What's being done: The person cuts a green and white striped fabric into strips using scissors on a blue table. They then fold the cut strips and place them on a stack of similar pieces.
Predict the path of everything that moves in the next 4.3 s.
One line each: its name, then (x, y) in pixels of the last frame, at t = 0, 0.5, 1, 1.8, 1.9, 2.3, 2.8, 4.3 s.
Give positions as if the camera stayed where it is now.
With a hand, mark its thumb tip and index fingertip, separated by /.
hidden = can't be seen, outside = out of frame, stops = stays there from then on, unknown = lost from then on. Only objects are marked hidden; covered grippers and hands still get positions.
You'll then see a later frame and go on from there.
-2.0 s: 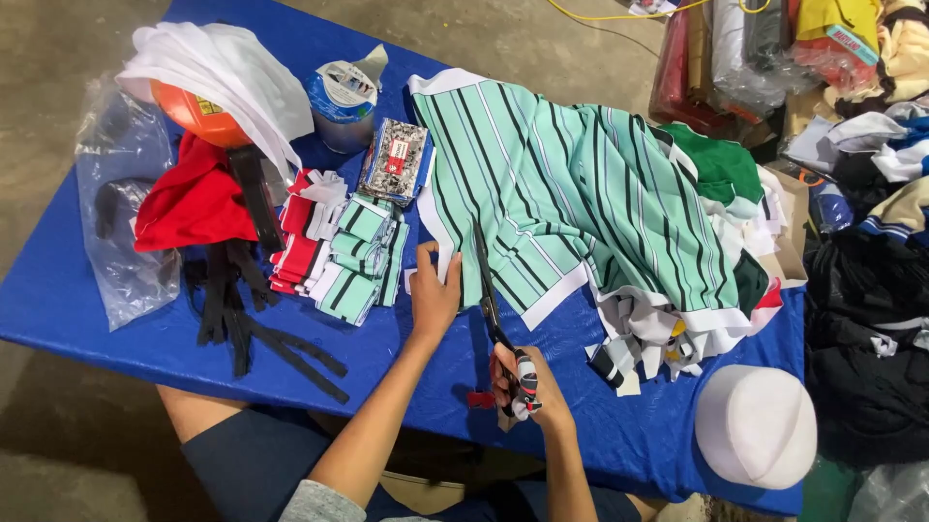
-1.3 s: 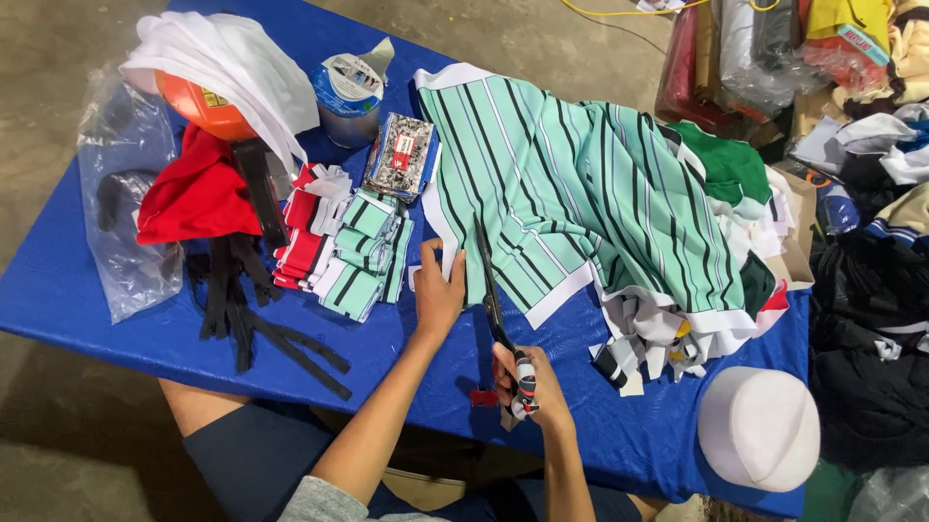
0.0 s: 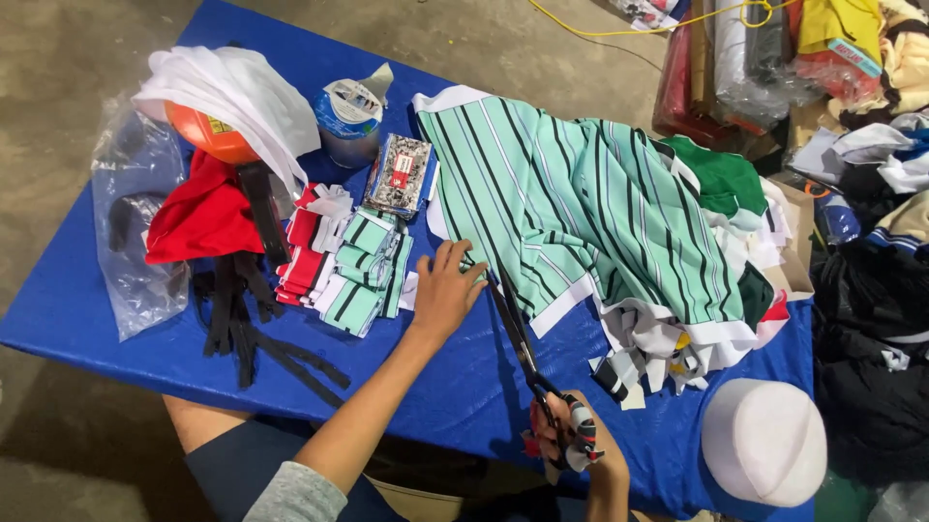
large black scissors with cloth-wrapped handles: (531, 371) (533, 371) (531, 361) (523, 336) stops
left hand: (482, 279)/(481, 263) (482, 277)/(479, 274) (484, 282)/(484, 276) (483, 280)/(484, 275) (483, 281)/(485, 278) stops
right hand: (548, 391)/(549, 429) (540, 398)/(555, 441) (534, 384)/(552, 420) (513, 356)/(523, 391) (516, 356)/(517, 389) (515, 359)/(526, 392) (517, 359)/(529, 388) (534, 361)/(531, 376)

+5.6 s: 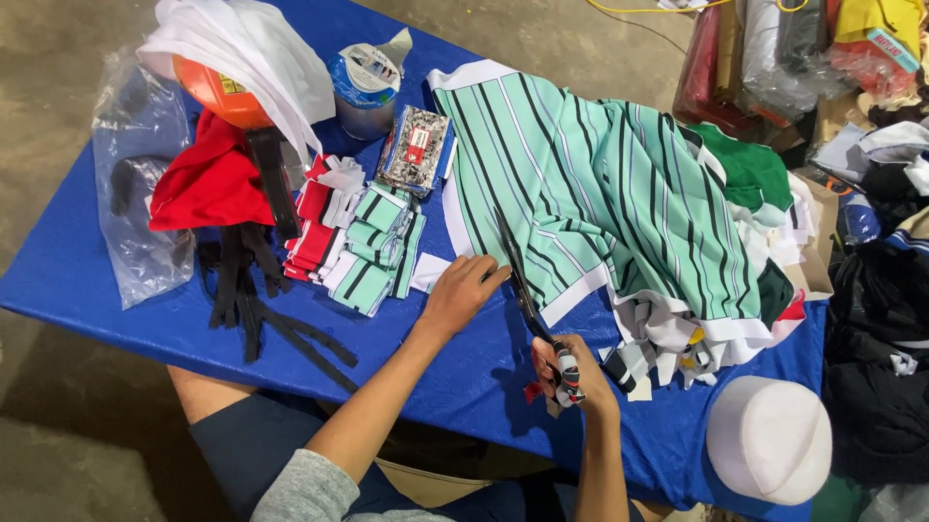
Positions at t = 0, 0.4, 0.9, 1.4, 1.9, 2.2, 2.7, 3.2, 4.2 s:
large black scissors with cloth-wrapped handles: (531, 318) (530, 311) (530, 309) (531, 307) (531, 302) (530, 300) (528, 295) stops
left hand: (497, 272)/(503, 274) (500, 273)/(503, 276) (502, 275)/(503, 276) (505, 277)/(503, 278) (506, 280)/(504, 280) (507, 280)/(504, 280) (509, 280)/(504, 281) stops
right hand: (533, 343)/(540, 376) (533, 341)/(537, 369) (529, 334)/(526, 363) (527, 322)/(531, 352) (534, 331)/(528, 352) (525, 364)/(524, 339) (530, 343)/(530, 336) (542, 333)/(535, 326) (520, 329)/(531, 345)

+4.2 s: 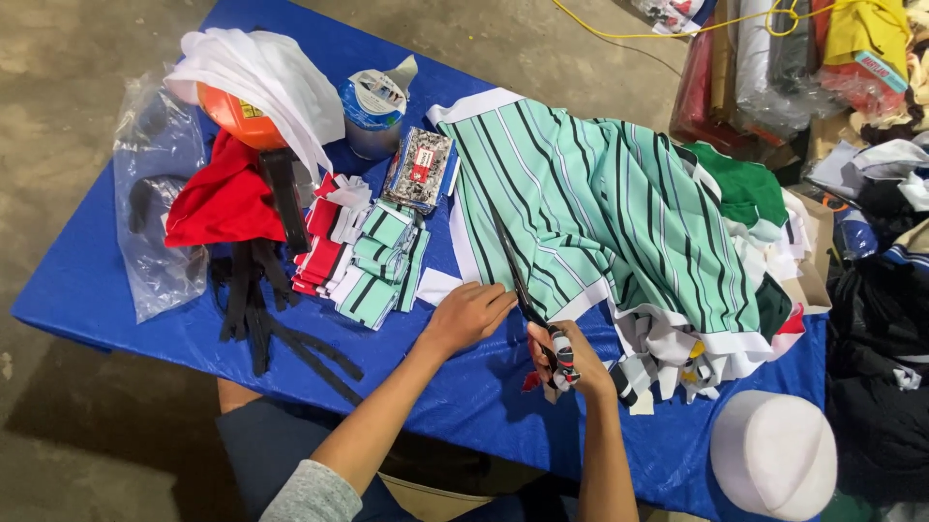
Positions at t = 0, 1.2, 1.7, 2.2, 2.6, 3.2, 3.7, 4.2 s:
large black scissors with cloth-wrapped handles: (527, 306) (531, 314) (519, 328) (509, 334) (508, 332) (542, 336) (512, 340) (509, 332)
left hand: (514, 300)/(510, 301) (484, 249)/(461, 237) (473, 262)/(461, 270) (462, 283)/(458, 301) (456, 278)/(453, 292) (480, 248)/(476, 243) (456, 273)/(455, 285) (457, 281)/(446, 282)
right hand: (521, 342)/(532, 358) (535, 360)/(534, 375) (521, 364)/(523, 391) (502, 355)/(510, 395) (520, 358)/(522, 383) (541, 366)/(552, 396) (522, 367)/(535, 403) (499, 353)/(518, 396)

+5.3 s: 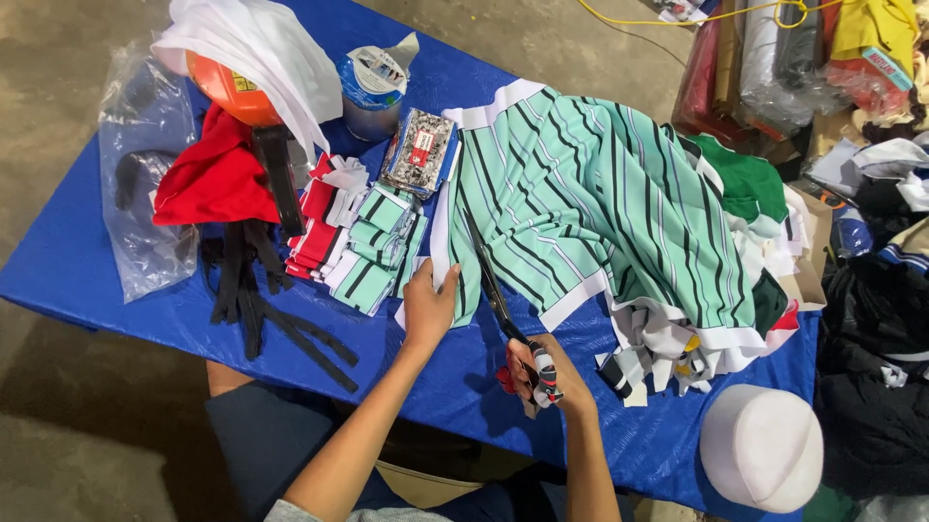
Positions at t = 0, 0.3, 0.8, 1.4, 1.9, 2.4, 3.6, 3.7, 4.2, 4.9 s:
large black scissors with cloth-wrapped handles: (505, 320) (504, 318) (502, 318) (498, 312) (495, 305) (495, 302) (510, 303) stops
left hand: (454, 269)/(447, 281) (455, 268)/(446, 284) (455, 270)/(446, 287) (456, 270)/(447, 287) (456, 271)/(448, 286) (457, 272)/(448, 287) (439, 247)/(451, 245) (450, 277)/(450, 272) (466, 235)/(437, 208) (455, 248)/(469, 238)
right hand: (503, 339)/(512, 375) (502, 335)/(509, 370) (501, 337)/(511, 375) (494, 327)/(503, 366) (494, 322)/(505, 356) (491, 320)/(499, 355) (547, 344)/(511, 336) (547, 351)/(512, 337) (537, 353)/(520, 346) (500, 332)/(514, 362)

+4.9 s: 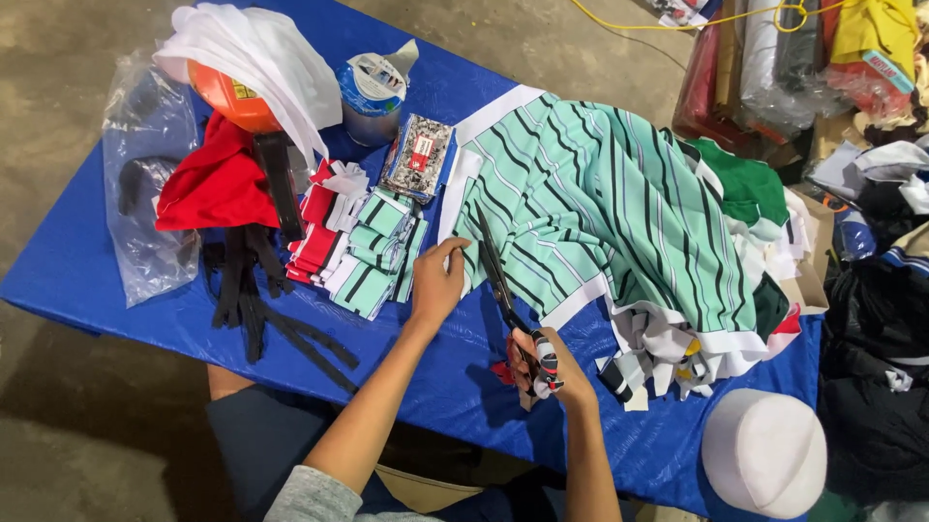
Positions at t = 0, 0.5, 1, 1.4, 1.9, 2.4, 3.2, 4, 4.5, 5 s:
large black scissors with cloth-wrapped handles: (507, 309) (512, 316) (511, 317) (509, 310) (508, 315) (490, 319) (497, 312) (494, 317) (502, 327) (486, 329)
mint green striped fabric with white edges: (592, 212) (591, 212) (596, 209) (613, 217) (613, 216) (614, 219) stops
left hand: (455, 252)/(468, 242) (477, 262)/(462, 224) (588, 253)/(572, 216) (609, 263)/(600, 232) (499, 174)/(501, 166) (476, 193)/(492, 180) (499, 210)/(506, 173) (459, 275)/(454, 249) (473, 241)/(449, 231) (466, 240)/(460, 237)
right hand: (499, 336)/(513, 365) (507, 350)/(515, 374) (501, 356)/(520, 376) (500, 356)/(522, 377) (497, 342)/(516, 365) (505, 336)/(521, 319) (513, 225)/(546, 194) (485, 368)/(512, 356) (505, 359)/(509, 375) (513, 352)/(489, 374)

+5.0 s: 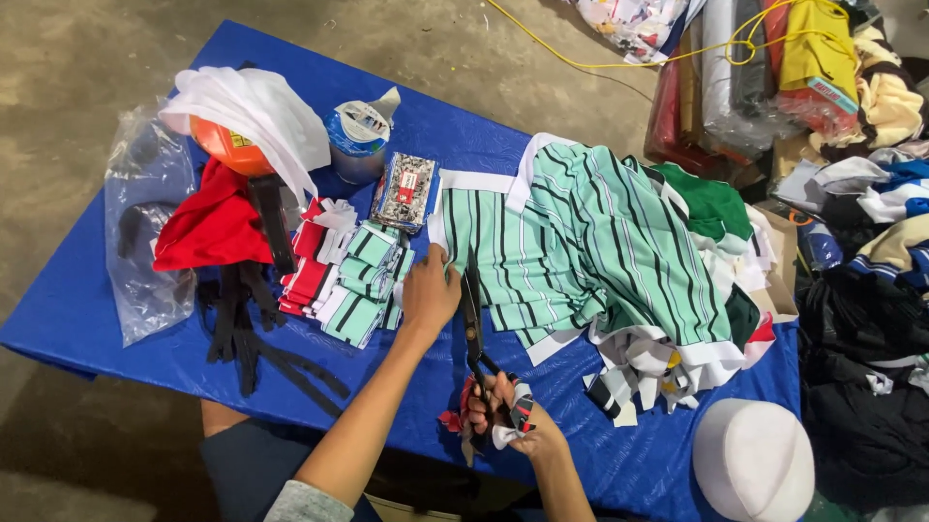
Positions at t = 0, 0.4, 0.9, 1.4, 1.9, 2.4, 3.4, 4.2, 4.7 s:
large black scissors with cloth-wrapped handles: (473, 352) (478, 345) (480, 337) (478, 331) (478, 328) stops
left hand: (450, 268)/(444, 265) (461, 267)/(443, 246) (464, 277)/(455, 252) (467, 281)/(460, 271) (467, 280)/(458, 273) (466, 281)/(459, 275) (465, 283)/(458, 276) (459, 273)/(455, 279) (455, 250)/(435, 238)
right hand: (499, 373)/(478, 396) (485, 366)/(489, 395) (484, 355)/(481, 382) (484, 352)/(476, 380) (479, 349)/(488, 377) (478, 348)/(490, 379) (480, 336)/(480, 365) (475, 335)/(476, 364) (477, 343)/(479, 368)

